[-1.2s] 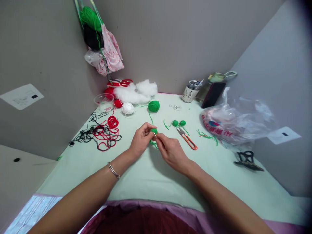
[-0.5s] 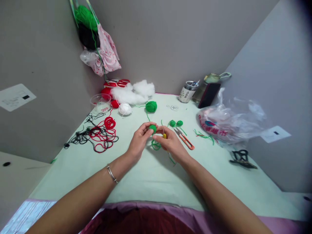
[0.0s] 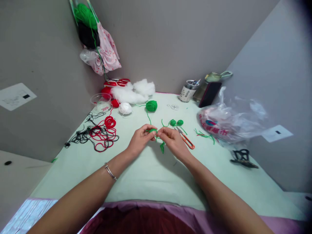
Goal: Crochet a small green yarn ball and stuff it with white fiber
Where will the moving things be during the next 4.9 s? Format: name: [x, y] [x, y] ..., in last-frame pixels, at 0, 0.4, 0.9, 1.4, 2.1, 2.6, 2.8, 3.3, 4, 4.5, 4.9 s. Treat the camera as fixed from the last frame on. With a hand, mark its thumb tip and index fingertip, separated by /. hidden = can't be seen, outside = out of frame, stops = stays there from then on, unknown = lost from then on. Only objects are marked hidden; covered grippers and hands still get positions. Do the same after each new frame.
small green crochet piece: [153, 131] [151, 132] [150, 129] [150, 129] [149, 130] [150, 130] [147, 127] [148, 128] [149, 130] [148, 129] [144, 122]
yellow-handled crochet hook: [164, 137] [163, 139] [162, 140] [167, 145] [168, 144] [156, 142] [168, 144] [168, 145] [166, 147] [167, 145] [168, 152]
left hand: [157, 133]/[156, 130] [154, 134]/[153, 131] [153, 129]/[152, 124] [153, 130]/[152, 126] [153, 132]/[153, 127] [151, 129]/[152, 128] [151, 129]/[148, 125] [150, 131]/[150, 126] [152, 130]/[152, 128] [149, 132]/[150, 126] [146, 123]/[144, 119]
right hand: [157, 133]/[158, 139] [153, 137]/[156, 142] [151, 139]/[155, 142] [158, 133]/[153, 137] [157, 134]/[154, 140] [151, 140]/[150, 144] [155, 136]/[152, 142] [156, 136]/[151, 141] [155, 136]/[152, 142] [155, 138]/[150, 145] [162, 151]/[158, 152]

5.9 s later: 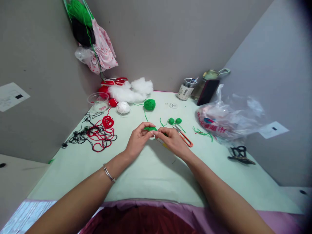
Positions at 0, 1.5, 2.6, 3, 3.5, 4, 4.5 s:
small green crochet piece: [150, 129] [150, 130] [154, 136] [156, 144] [157, 141] [153, 139] [130, 117]
left hand: [156, 131]/[154, 127] [155, 132]/[152, 130] [156, 140]/[159, 135] [155, 148]/[158, 145] [160, 146]/[161, 138] [158, 143]/[154, 138] [129, 111]/[131, 114]
right hand: [153, 131]/[158, 140] [156, 133]/[155, 137] [159, 135]/[158, 139] [159, 142]/[160, 146] [161, 138]/[162, 141] [163, 140]/[166, 143] [188, 111]/[185, 116]

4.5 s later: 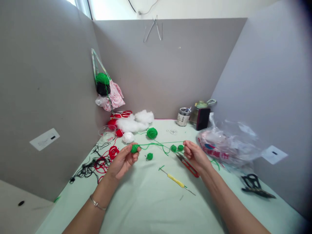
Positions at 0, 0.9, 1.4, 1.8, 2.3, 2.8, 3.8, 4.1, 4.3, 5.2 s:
small green crochet piece: [135, 149] [149, 167] [150, 175] [151, 173] [131, 145] [148, 157] [158, 171] [159, 172] [159, 171] [157, 167]
yellow-handled crochet hook: [176, 181] [176, 181] [176, 181] [176, 181] [175, 182] [176, 161] [182, 151] [181, 151] [180, 152] [175, 164]
left hand: [134, 144]/[136, 145] [148, 168]/[150, 164] [150, 180]/[150, 171] [153, 184]/[151, 170] [135, 144]/[133, 144] [154, 159]/[147, 156] [167, 179]/[157, 171] [168, 179]/[158, 172] [167, 178]/[158, 170] [163, 172]/[155, 167]
right hand: [185, 140]/[184, 145] [165, 160]/[162, 162] [180, 143]/[176, 144] [179, 146]/[175, 143] [172, 179]/[174, 178] [177, 157]/[171, 155] [184, 148]/[179, 145] [182, 149]/[178, 146] [182, 151]/[177, 148] [168, 163]/[170, 163]

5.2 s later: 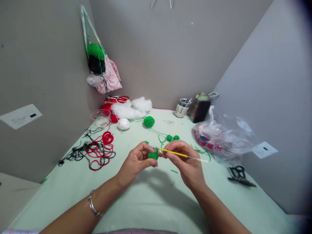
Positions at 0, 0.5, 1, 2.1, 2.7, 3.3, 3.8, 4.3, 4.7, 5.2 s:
small green crochet piece: [153, 155] [156, 156] [168, 166] [169, 172] [170, 168] [167, 170] [167, 175] stops
yellow-handled crochet hook: [175, 153] [176, 158] [187, 170] [194, 180] [195, 181] [196, 178] [196, 183] [194, 189] [194, 176] [197, 182]
left hand: [160, 160]/[151, 155] [163, 162]/[156, 156] [164, 164]/[164, 157] [166, 176]/[162, 180] [169, 175]/[170, 150] [168, 171]/[174, 155] [172, 179]/[167, 153] [172, 181]/[166, 157] [173, 184]/[164, 152] [173, 180]/[162, 152]
right hand: [166, 152]/[168, 152] [166, 154]/[158, 150] [170, 165]/[170, 162] [172, 167]/[168, 166] [176, 165]/[171, 160] [173, 165]/[170, 159] [176, 171]/[175, 166] [176, 175]/[172, 168] [184, 173]/[180, 168] [183, 174]/[179, 169]

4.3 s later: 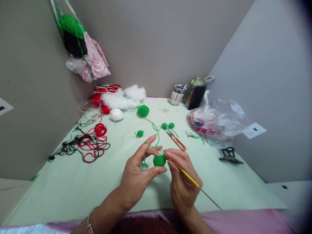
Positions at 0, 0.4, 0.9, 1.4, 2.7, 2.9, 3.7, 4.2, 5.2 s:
small green crochet piece: [159, 161] [160, 162] [161, 161] [158, 162] [159, 169] [159, 166] [158, 167] [157, 166] [157, 171]
yellow-handled crochet hook: [187, 175] [188, 161] [192, 167] [187, 179] [198, 166] [187, 198] [193, 161] [197, 161] [192, 158]
left hand: [167, 166]/[160, 144] [168, 169]/[158, 140] [167, 166]/[156, 140] [166, 166]/[156, 142] [166, 174]/[165, 155] [168, 172]/[161, 147] [166, 173]/[160, 146] [159, 164]/[164, 153] [163, 177]/[165, 157]
right hand: [170, 160]/[166, 154] [178, 158]/[174, 154] [177, 159]/[173, 154] [170, 161]/[164, 157] [178, 165]/[169, 168] [168, 173]/[161, 167] [178, 161]/[170, 163] [186, 157]/[179, 159] [179, 162]/[170, 165]

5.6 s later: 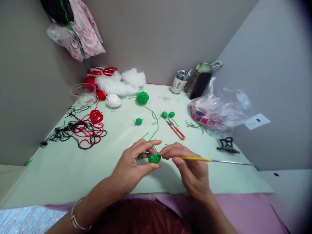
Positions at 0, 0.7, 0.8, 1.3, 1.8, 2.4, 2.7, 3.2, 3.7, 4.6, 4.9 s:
small green crochet piece: [154, 159] [154, 157] [153, 158] [158, 158] [158, 162] [156, 163] [154, 162] [155, 158] [158, 162] [156, 166] [158, 165]
yellow-handled crochet hook: [195, 159] [200, 158] [197, 153] [197, 164] [194, 161] [193, 149] [191, 153] [186, 180] [176, 200] [185, 152] [178, 195]
left hand: [161, 163]/[162, 144] [160, 162]/[159, 139] [161, 164]/[159, 140] [158, 155]/[162, 143] [167, 172]/[164, 143] [158, 167]/[166, 158] [156, 165]/[164, 156] [158, 161]/[159, 140] [159, 160]/[162, 146] [159, 170]/[163, 149] [161, 164]/[164, 148]
right hand: [171, 156]/[162, 158] [181, 153]/[173, 153] [183, 150]/[175, 152] [173, 154]/[168, 152] [172, 156]/[165, 155] [177, 153]/[169, 155] [172, 156]/[165, 160] [164, 163]/[156, 161] [167, 173]/[155, 172] [174, 155]/[168, 159] [165, 167]/[157, 163]

